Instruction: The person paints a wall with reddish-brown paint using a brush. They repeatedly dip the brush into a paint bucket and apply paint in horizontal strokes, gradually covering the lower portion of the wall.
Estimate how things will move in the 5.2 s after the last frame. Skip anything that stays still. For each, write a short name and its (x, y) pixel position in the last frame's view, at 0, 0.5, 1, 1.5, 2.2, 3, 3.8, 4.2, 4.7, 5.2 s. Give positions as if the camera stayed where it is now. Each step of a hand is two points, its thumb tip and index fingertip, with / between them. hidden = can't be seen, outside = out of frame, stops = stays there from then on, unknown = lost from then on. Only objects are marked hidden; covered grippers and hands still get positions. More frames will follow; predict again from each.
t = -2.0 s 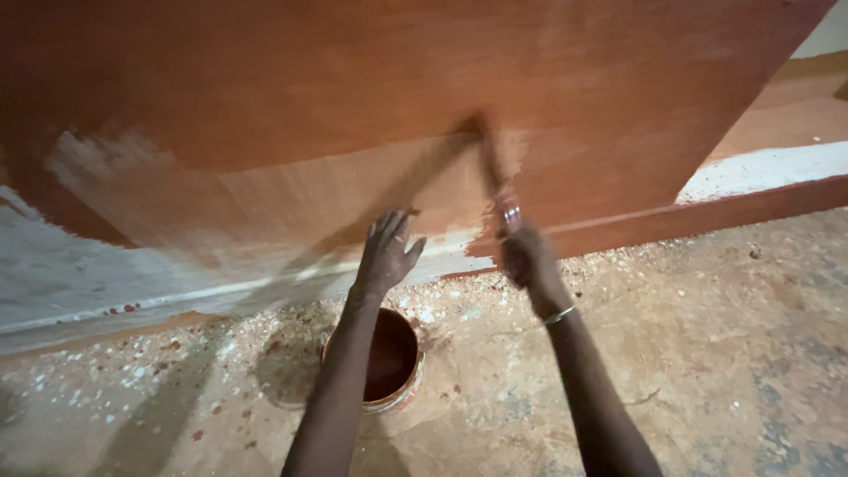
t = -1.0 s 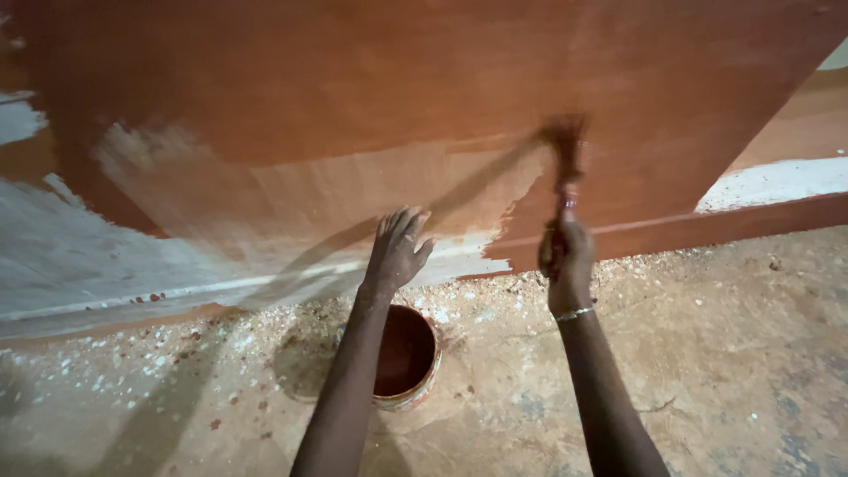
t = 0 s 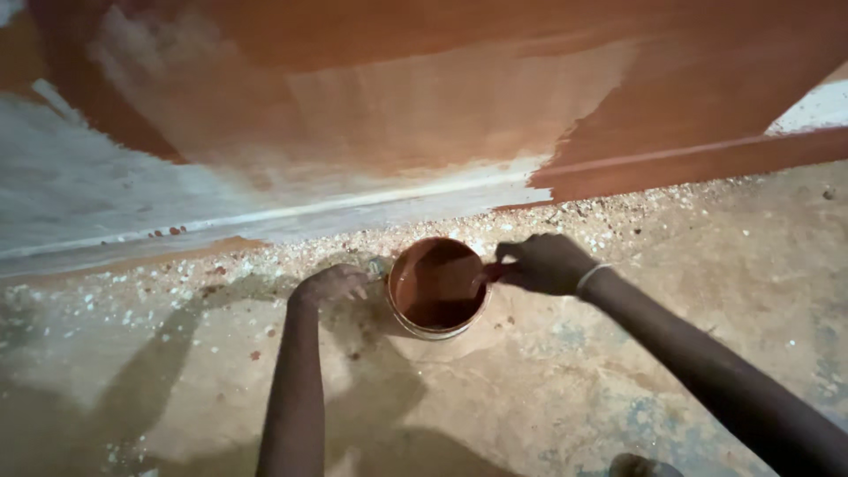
flat paintbrush with red handle: (477, 278) (449, 291) (450, 300) (452, 298) (526, 261) (518, 275) (524, 257) (536, 272) (554, 249) (537, 276)
left hand: (370, 275)/(367, 277) (393, 257)/(388, 274) (394, 260)/(392, 273) (392, 261)/(384, 271) (392, 279)/(391, 275) (397, 266)/(385, 272) (397, 256)/(386, 270) stops
right hand: (495, 276)/(507, 265) (457, 285)/(462, 276) (453, 291)/(457, 285) (460, 286)/(460, 281) (562, 263)/(551, 246) (538, 267)/(558, 292) (574, 263)/(561, 248) (576, 278)/(550, 264) (600, 257)/(580, 245) (572, 262)/(574, 286)

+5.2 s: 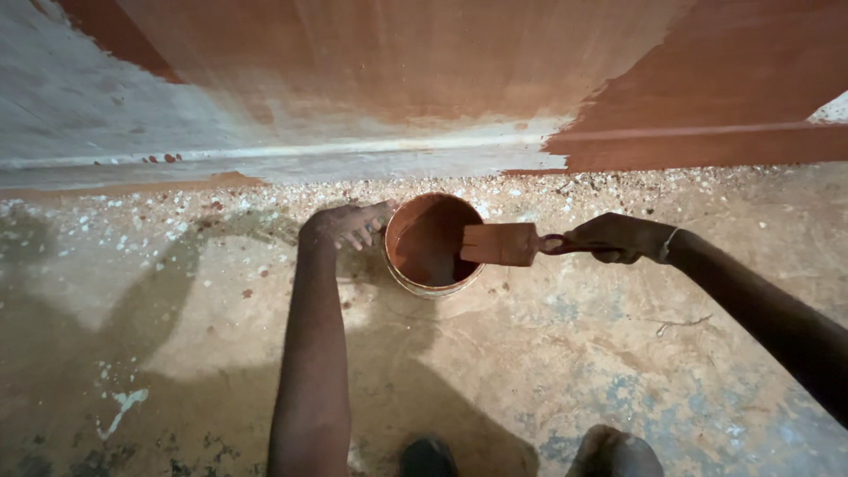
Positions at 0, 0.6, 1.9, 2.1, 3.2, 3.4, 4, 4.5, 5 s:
flat paintbrush with red handle: (531, 244) (510, 235) (540, 230) (551, 208) (547, 209) (502, 235) (552, 200) (503, 229) (536, 236)
right hand: (570, 232)/(569, 257) (554, 243)/(529, 228) (589, 235)/(572, 225) (597, 220)/(577, 205) (600, 215)/(574, 207) (552, 243)/(528, 226) (605, 212)/(582, 203) (548, 227)/(538, 235) (582, 222)/(577, 241)

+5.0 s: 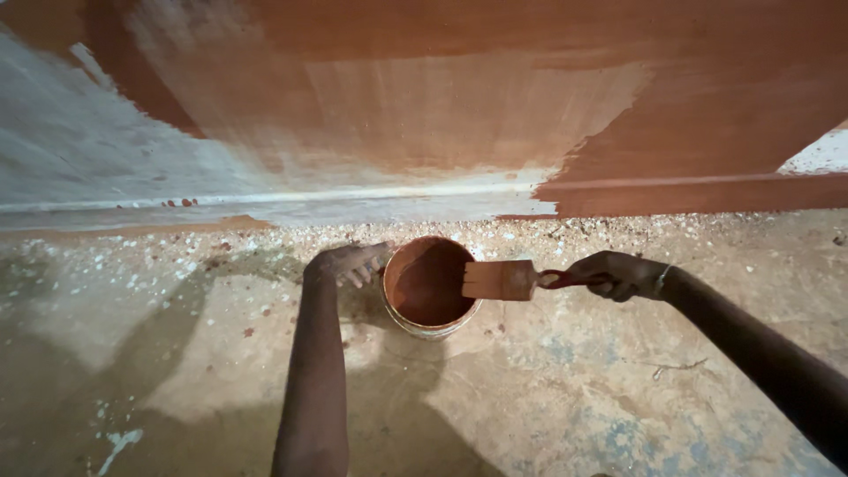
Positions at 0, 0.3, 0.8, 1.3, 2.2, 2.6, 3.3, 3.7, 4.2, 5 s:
flat paintbrush with red handle: (531, 280) (545, 253) (522, 274) (506, 264) (542, 252) (497, 278) (511, 260) (525, 293) (500, 287) (486, 196)
left hand: (390, 244)/(376, 267) (389, 245)/(376, 268) (389, 246)/(376, 269) (389, 248)/(376, 270) (388, 246)/(376, 270) (387, 247)/(375, 270) (387, 241)/(379, 266) (374, 240)/(373, 273) (384, 232)/(381, 263) (384, 200)/(373, 189)
right hand: (575, 266)/(571, 284) (587, 255)/(572, 249) (569, 280)/(547, 266) (554, 262)/(536, 260) (576, 248)/(564, 251) (538, 285)/(516, 271) (562, 269)/(542, 261) (562, 284)/(561, 304) (550, 308)/(530, 287) (501, 249)/(484, 253)

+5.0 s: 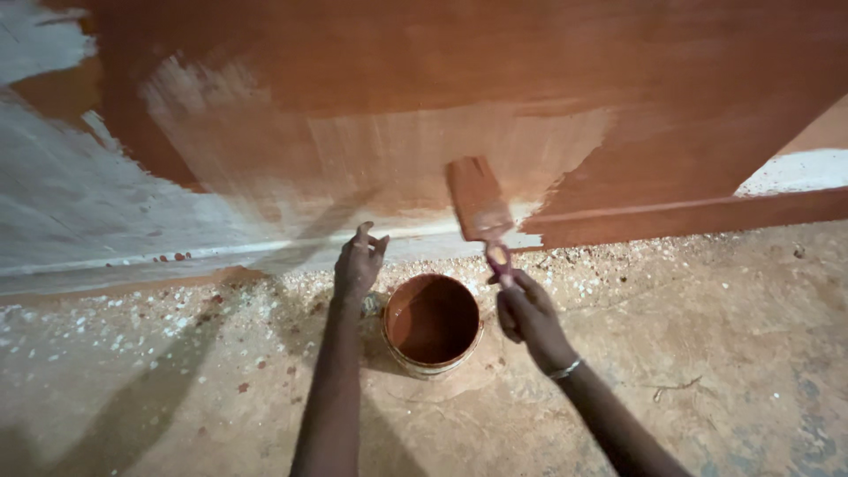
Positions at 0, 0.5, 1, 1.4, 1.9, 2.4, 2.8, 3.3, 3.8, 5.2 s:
flat paintbrush with red handle: (490, 232) (514, 211) (595, 203) (566, 200) (640, 171) (571, 168) (435, 181) (534, 164) (431, 175) (395, 168)
left hand: (384, 240)/(372, 230) (419, 214)/(410, 219) (484, 222)/(463, 221) (507, 221)/(496, 182) (519, 226)/(509, 193) (496, 226)/(485, 196) (464, 232)/(453, 197) (440, 223)/(423, 191) (414, 228)/(397, 193) (386, 222)/(368, 190)
right hand: (510, 282)/(493, 287) (521, 251)/(503, 261) (592, 244)/(588, 247) (586, 240)/(581, 221) (622, 209)/(625, 197) (575, 212)/(576, 197) (463, 223)/(459, 210) (515, 206)/(522, 194) (439, 217)/(441, 199) (390, 220)/(400, 202)

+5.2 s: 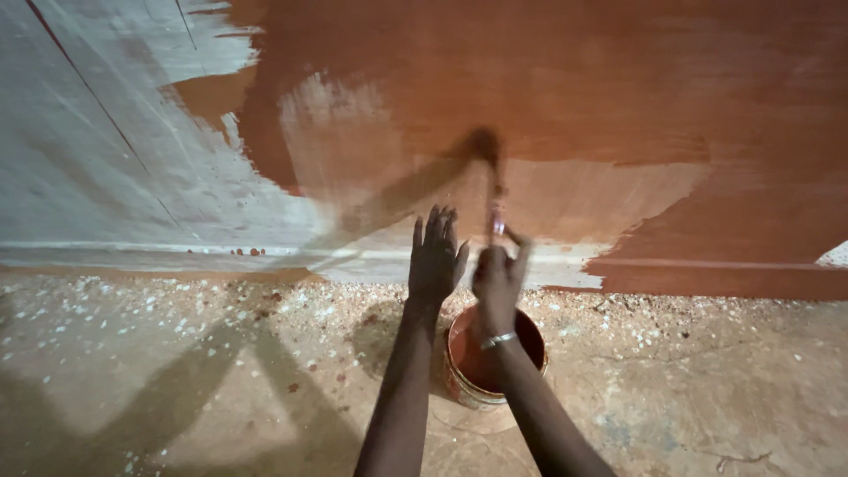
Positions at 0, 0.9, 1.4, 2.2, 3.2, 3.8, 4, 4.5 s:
flat paintbrush with red handle: (497, 196) (572, 204) (650, 201) (756, 216) (763, 211) (793, 225) (664, 217) (693, 228)
left hand: (466, 245)/(454, 213) (495, 246)/(481, 215) (523, 241)/(511, 206) (583, 251)/(580, 216) (618, 257)/(614, 224) (621, 258)/(616, 225) (603, 261)/(599, 230) (562, 250)/(555, 218)
right hand: (485, 244)/(495, 229) (556, 251)/(564, 243) (642, 242)/(647, 233) (752, 254)/(752, 248) (757, 258)/(763, 247) (765, 270)/(776, 256) (666, 260)/(670, 248) (663, 264)/(673, 254)

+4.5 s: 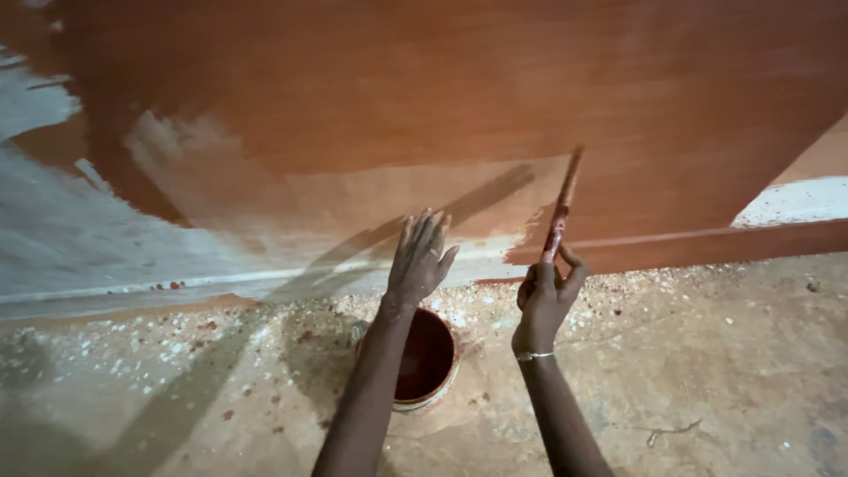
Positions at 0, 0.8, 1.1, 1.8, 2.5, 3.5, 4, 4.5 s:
flat paintbrush with red handle: (560, 215) (428, 228) (277, 313) (406, 345) (410, 363) (472, 344) (504, 341) (479, 358)
left hand: (456, 247)/(446, 216) (399, 257)/(389, 228) (371, 266)/(358, 243) (366, 341)/(365, 331) (365, 332)/(368, 328) (370, 339)/(372, 330) (363, 342)/(369, 336) (365, 342)/(368, 342)
right hand: (536, 254)/(547, 243) (441, 279)/(449, 256) (352, 340)/(342, 313) (424, 347)/(419, 342) (417, 357)/(411, 350) (512, 349)/(493, 333) (545, 341)/(525, 328) (513, 343)/(519, 359)

